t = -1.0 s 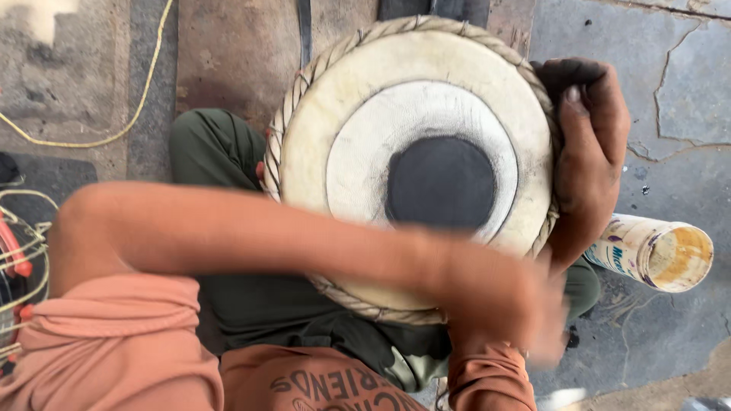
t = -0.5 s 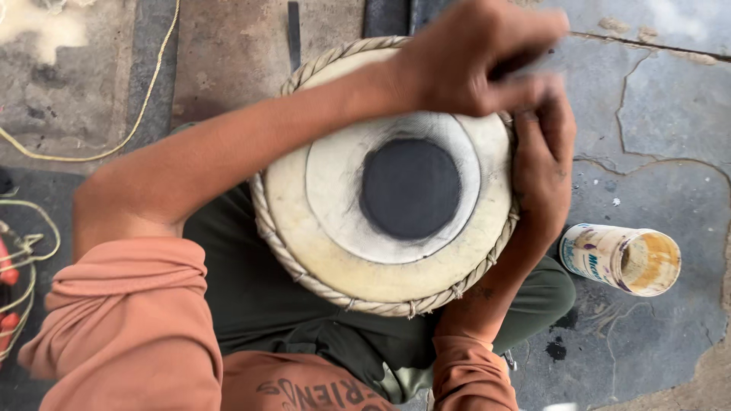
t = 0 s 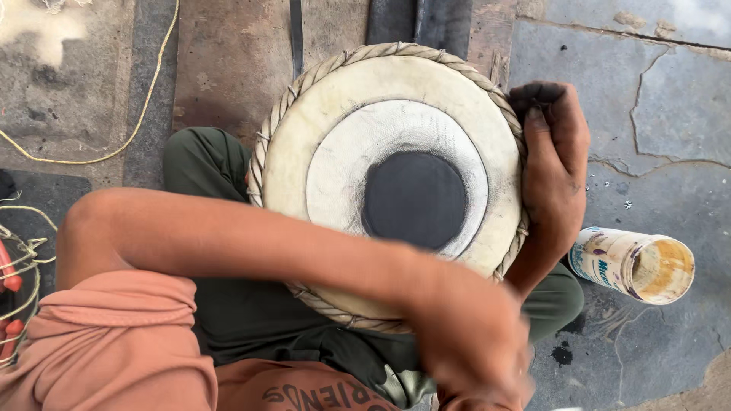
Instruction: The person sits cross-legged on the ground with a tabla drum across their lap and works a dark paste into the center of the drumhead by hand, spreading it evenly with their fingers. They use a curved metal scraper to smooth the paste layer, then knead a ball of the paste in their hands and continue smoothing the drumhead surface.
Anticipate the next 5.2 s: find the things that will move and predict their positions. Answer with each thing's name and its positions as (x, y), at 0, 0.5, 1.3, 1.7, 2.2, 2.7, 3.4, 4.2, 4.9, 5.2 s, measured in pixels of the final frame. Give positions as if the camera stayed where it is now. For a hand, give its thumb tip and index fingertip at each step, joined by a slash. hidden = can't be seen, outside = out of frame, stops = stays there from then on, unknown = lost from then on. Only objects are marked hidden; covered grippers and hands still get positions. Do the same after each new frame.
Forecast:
tabla drum with black center: (389, 187) (391, 186) (389, 185) (394, 183) (389, 189) (388, 184) (394, 190) (403, 186) stops
left hand: (520, 321)/(527, 312) (535, 183)/(545, 173) (531, 141)/(548, 123) (538, 205)/(564, 190) (483, 347)/(525, 355) (511, 162)/(539, 137) (468, 236)/(476, 211) (450, 167)/(462, 127) (444, 179)/(458, 145) (435, 129)/(448, 97)
right hand: (532, 112)/(522, 99) (530, 116)/(522, 100) (531, 123)/(540, 90) (544, 120)/(544, 102) (527, 119)/(519, 113) (537, 113)/(530, 108) (529, 118)/(526, 116) (534, 112)/(532, 109) stops

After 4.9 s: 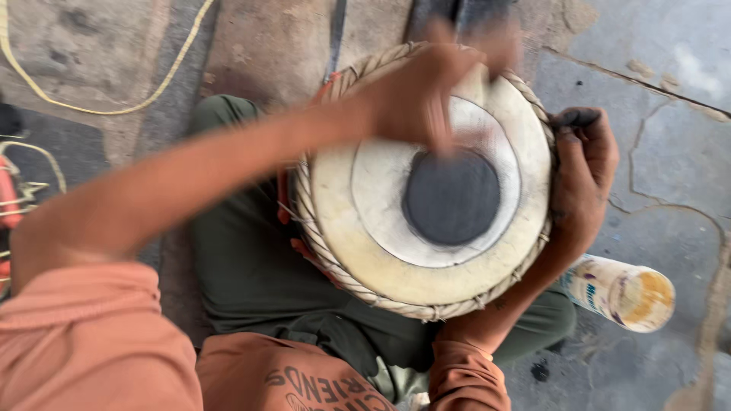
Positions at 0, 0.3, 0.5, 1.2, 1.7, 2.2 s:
tabla drum with black center: (425, 180) (421, 178) (420, 184) (429, 178) (414, 173) (410, 177)
left hand: (479, 167)/(496, 138) (478, 120)/(495, 92) (454, 354)/(480, 344) (478, 357)/(502, 357) (516, 239)/(539, 240) (515, 270)/(540, 269)

